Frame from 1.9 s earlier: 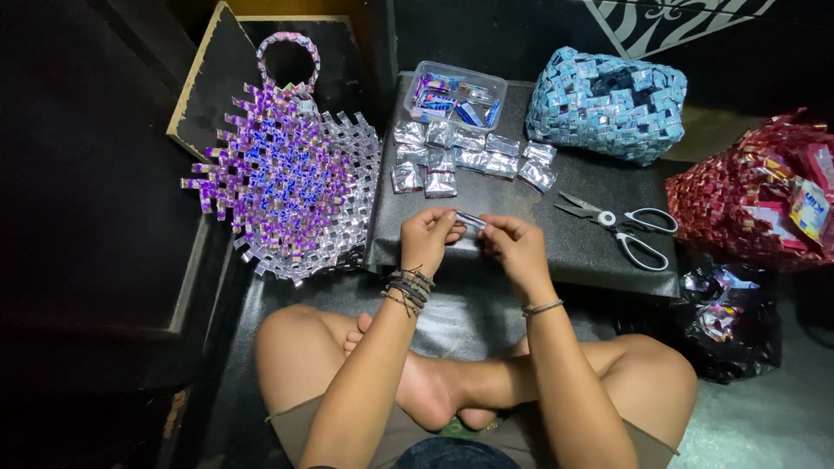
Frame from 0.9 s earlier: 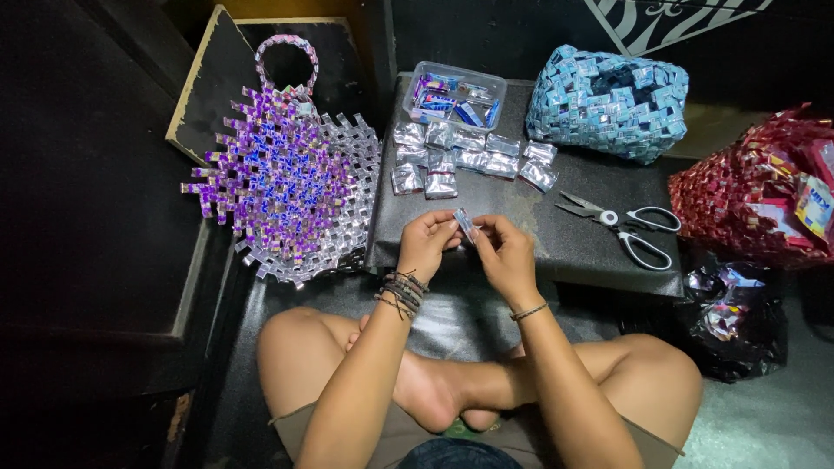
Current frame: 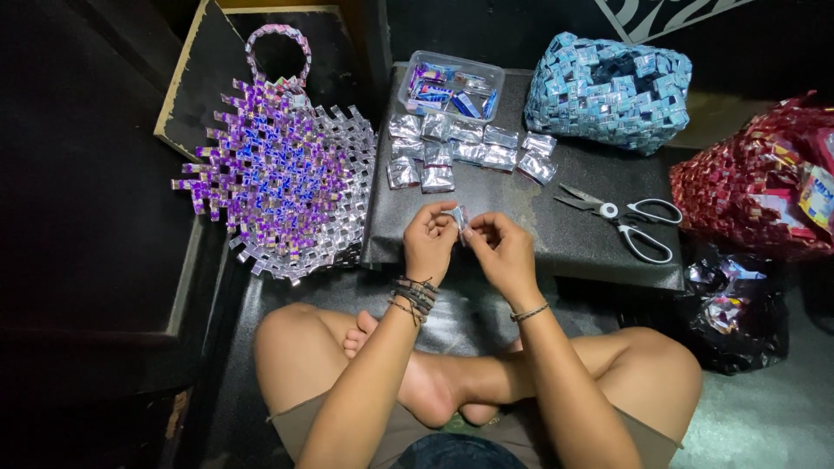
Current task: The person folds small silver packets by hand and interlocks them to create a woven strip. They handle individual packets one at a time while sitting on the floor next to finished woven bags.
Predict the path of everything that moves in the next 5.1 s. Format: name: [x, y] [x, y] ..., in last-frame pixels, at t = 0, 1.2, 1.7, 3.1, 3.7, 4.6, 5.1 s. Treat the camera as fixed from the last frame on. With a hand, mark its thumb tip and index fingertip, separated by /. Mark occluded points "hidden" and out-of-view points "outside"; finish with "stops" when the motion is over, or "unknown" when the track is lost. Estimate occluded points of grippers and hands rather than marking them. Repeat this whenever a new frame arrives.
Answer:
small folded silver packet: [460, 221] [465, 240] [479, 256] [509, 303] [493, 331] [505, 273] [500, 270]
left hand: [453, 225]/[453, 204] [451, 233]/[450, 227] [460, 252]/[465, 252] [495, 308]/[497, 299] [470, 335]/[471, 325] [487, 273]/[487, 269] [481, 268]/[487, 269]
right hand: [467, 233]/[472, 227] [465, 270]/[474, 251] [488, 256]/[497, 247] [519, 305]/[531, 303] [534, 341]/[539, 343] [519, 279]/[524, 287] [511, 283]/[514, 281]

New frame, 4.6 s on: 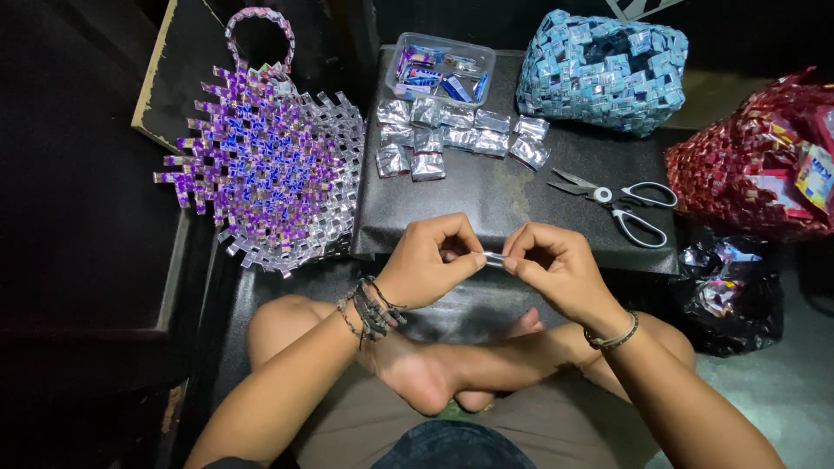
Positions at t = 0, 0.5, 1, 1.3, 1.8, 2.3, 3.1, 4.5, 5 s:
small folded silver packet: [494, 259] [488, 256] [479, 262] [480, 285] [493, 308] [480, 291] [474, 299] [495, 276] [487, 285]
left hand: [475, 260]/[475, 255] [469, 254]/[475, 255] [463, 253]/[455, 264] [467, 279]/[455, 284] [476, 296]/[461, 300] [459, 272]/[464, 284] [470, 290]/[473, 294] [483, 277]/[477, 281] [476, 280]/[457, 290]
right hand: [508, 265]/[514, 273] [500, 269]/[503, 267] [496, 265]/[505, 270] [496, 285]/[507, 292] [516, 305]/[522, 319] [497, 293]/[504, 303] [491, 306]/[477, 293] [512, 284]/[508, 280] [505, 285]/[514, 298]

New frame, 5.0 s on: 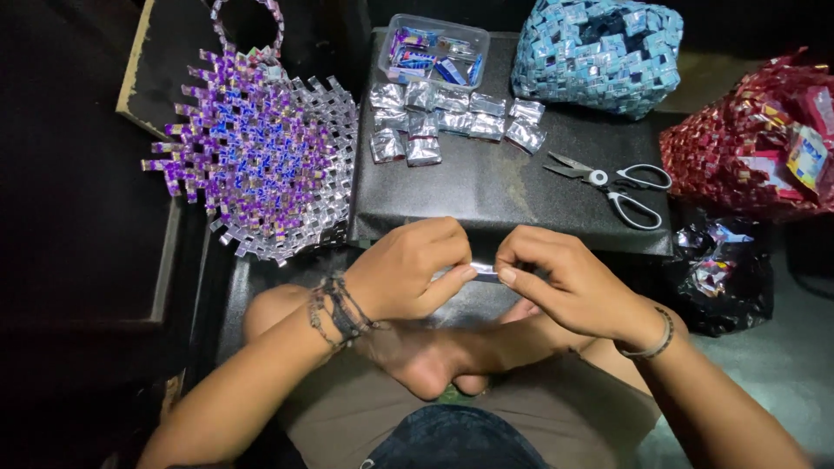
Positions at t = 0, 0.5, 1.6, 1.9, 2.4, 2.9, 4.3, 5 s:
small folded silver packet: [483, 270] [482, 253] [473, 220] [471, 222] [469, 222] [463, 228] [458, 235] [458, 235]
left hand: [473, 264]/[454, 276] [469, 251]/[468, 246] [471, 219]/[471, 222] [459, 216]/[466, 223] [444, 217]/[457, 220] [440, 224]/[450, 220] [462, 231]/[457, 225] [434, 224]/[452, 230]
right hand: [502, 269]/[511, 282] [492, 254]/[499, 250] [476, 220]/[475, 221] [477, 221]/[475, 220] [477, 223]/[474, 217] [482, 226]/[477, 219] [480, 240]/[475, 232] [488, 232]/[472, 231]

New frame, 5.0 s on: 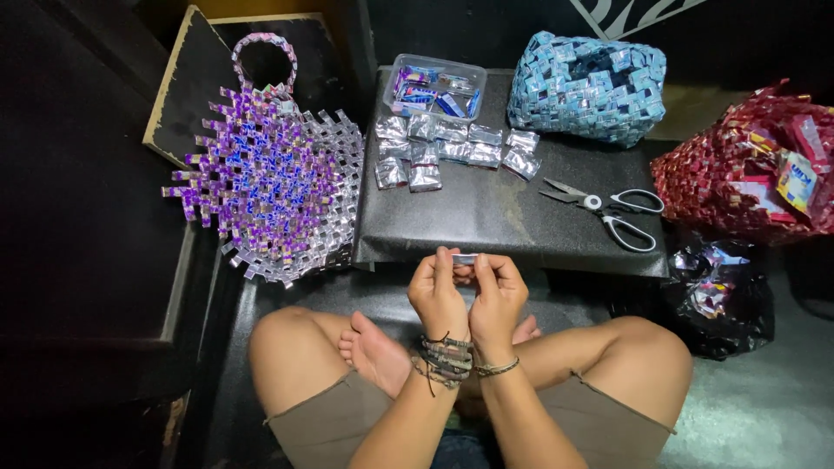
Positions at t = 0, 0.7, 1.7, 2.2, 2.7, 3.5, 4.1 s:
small folded silver packet: [464, 259] [462, 258] [472, 250] [478, 253] [466, 240] [474, 236] [480, 247]
left hand: [441, 248]/[458, 254] [444, 250]/[455, 250] [462, 256]/[465, 253] [467, 258]/[469, 256] [449, 250]/[447, 248] [451, 242]/[453, 246] [462, 254]/[462, 258]
right hand: [493, 256]/[477, 255] [492, 256]/[472, 261] [475, 252]/[471, 253] [495, 244]/[483, 250] [472, 244]/[469, 239] [504, 239]/[494, 223] [484, 251]/[482, 234]

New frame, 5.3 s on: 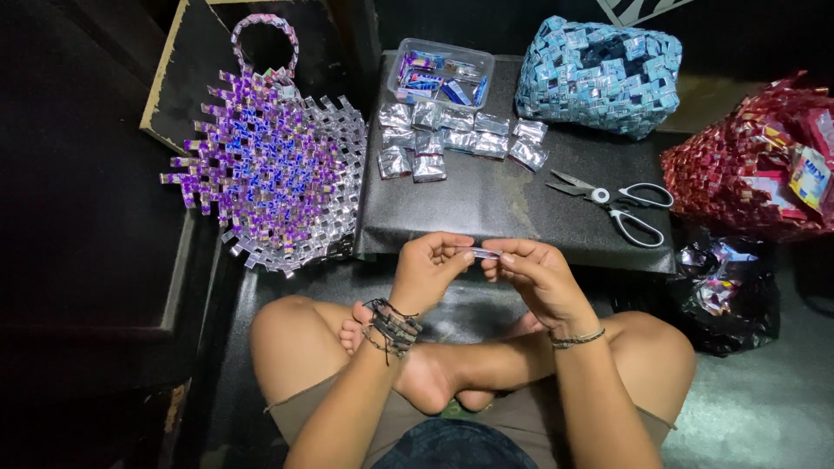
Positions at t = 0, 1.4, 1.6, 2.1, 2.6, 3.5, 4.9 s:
small folded silver packet: [481, 253] [465, 269] [466, 270] [473, 275] [481, 284] [488, 339] [477, 262]
left hand: [471, 255]/[469, 241] [457, 269]/[468, 251] [454, 271]/[466, 254] [457, 274]/[463, 262] [471, 287]/[476, 279] [475, 342]/[455, 340] [488, 274]/[484, 254]
right hand: [503, 255]/[489, 246] [469, 291]/[470, 286] [467, 289]/[469, 290] [490, 293]/[484, 290] [506, 289]/[501, 299] [515, 351]/[527, 356] [498, 266]/[506, 258]

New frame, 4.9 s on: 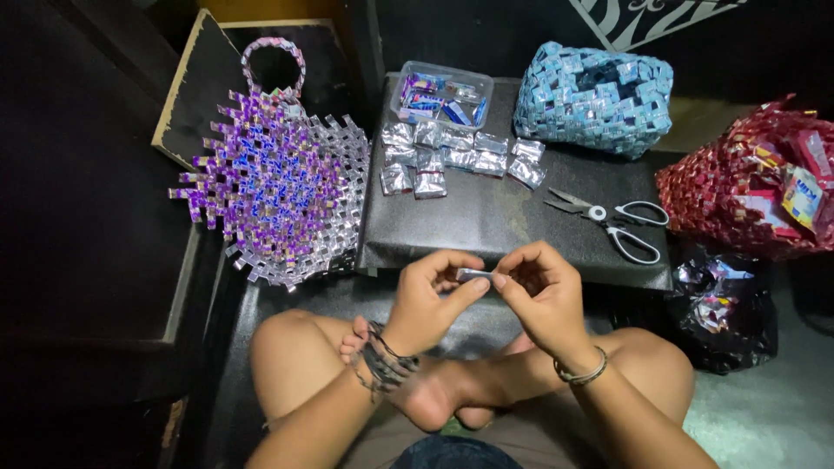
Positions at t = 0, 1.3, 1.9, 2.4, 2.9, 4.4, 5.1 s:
small folded silver packet: [474, 275] [478, 261] [476, 239] [479, 209] [477, 209] [472, 201] [473, 196]
left hand: [485, 286]/[481, 267] [461, 258]/[472, 250] [475, 240]/[474, 235] [471, 208]/[469, 204] [468, 204]/[468, 201] [477, 206]/[473, 208] [467, 198]/[467, 206]
right hand: [495, 279]/[503, 271] [499, 252]/[484, 251] [483, 240]/[485, 229] [492, 208]/[491, 214] [488, 209]/[486, 212] [487, 205]/[485, 209] [486, 197]/[484, 202]

